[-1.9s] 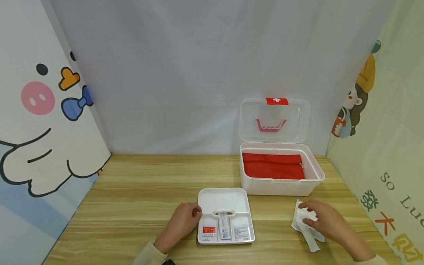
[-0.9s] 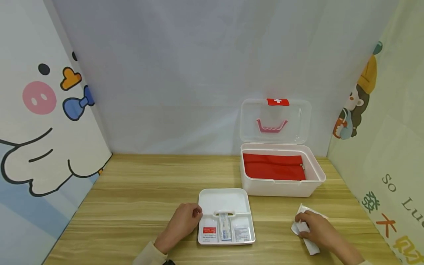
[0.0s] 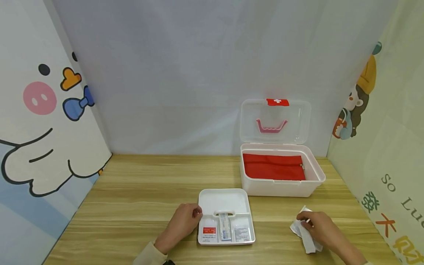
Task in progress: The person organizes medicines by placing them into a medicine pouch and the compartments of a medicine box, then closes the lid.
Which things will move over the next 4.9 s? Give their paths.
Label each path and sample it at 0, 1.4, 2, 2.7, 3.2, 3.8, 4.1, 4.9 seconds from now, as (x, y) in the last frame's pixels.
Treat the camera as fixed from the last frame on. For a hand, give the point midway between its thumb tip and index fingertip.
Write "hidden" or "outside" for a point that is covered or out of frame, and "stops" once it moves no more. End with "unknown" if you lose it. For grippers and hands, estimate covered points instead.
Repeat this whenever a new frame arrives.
narrow wrapped adhesive bandage: (307, 239) (294, 204) (271, 189) (243, 195) (233, 206) (225, 222) (224, 227) (224, 229)
right hand: (291, 217) (287, 191) (268, 176) (241, 182) (230, 192) (222, 205) (221, 209) (219, 212)

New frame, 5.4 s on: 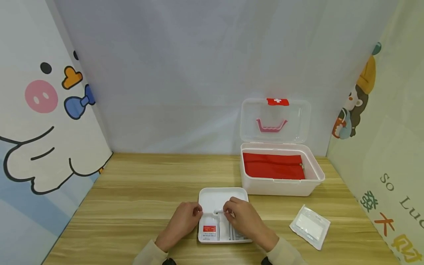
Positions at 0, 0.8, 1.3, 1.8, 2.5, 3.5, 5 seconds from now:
white gauze dressing packet: (310, 227) (310, 227) (310, 227) (310, 227) (310, 226) (302, 226) (294, 217)
right hand: (221, 208) (245, 199) (270, 201) (287, 210) (296, 225) (293, 228) (286, 216)

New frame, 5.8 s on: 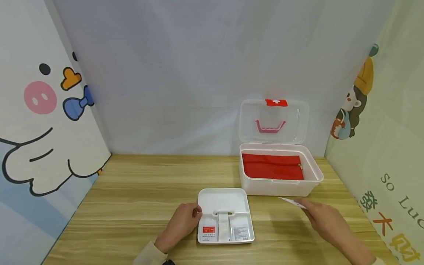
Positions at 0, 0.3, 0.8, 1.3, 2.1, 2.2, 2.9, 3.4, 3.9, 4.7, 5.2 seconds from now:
white gauze dressing packet: (293, 203) (293, 194) (277, 179) (249, 178) (225, 186) (224, 186) (221, 196) (218, 202) (218, 200) stops
right hand: (290, 201) (289, 191) (278, 180) (252, 179) (227, 185) (225, 186) (220, 194) (215, 199) (214, 201) (213, 203) (219, 200)

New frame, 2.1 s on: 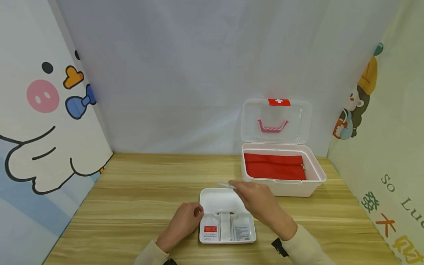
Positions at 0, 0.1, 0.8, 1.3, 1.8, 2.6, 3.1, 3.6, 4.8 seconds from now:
white gauze dressing packet: (229, 186) (227, 187) (224, 196) (221, 202) (221, 201) (222, 200) (222, 200) (216, 223) (216, 223)
right hand: (229, 184) (227, 185) (222, 193) (217, 198) (216, 201) (215, 202) (221, 199) (239, 202) (248, 208)

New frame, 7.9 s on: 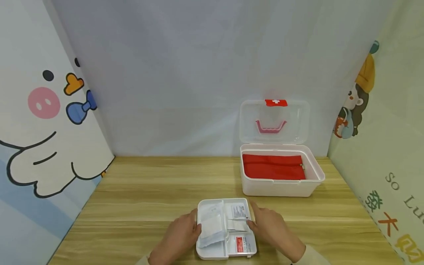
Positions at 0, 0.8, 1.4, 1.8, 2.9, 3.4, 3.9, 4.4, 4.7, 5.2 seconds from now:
white compartment tray: (226, 227) (226, 226) (230, 214) (240, 199) (272, 157) (272, 155) (270, 158) stops
left hand: (198, 215) (196, 216) (196, 210) (205, 187) (239, 150) (242, 153) (242, 155) stops
right hand: (244, 208) (243, 210) (251, 198) (262, 183) (290, 149) (289, 147) (286, 149) stops

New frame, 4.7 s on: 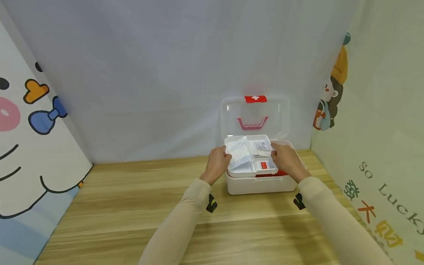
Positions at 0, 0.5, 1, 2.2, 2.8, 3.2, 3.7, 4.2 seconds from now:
right hand: (266, 146) (265, 146) (265, 153) (265, 152) (264, 153) (281, 146) (289, 149) (290, 151)

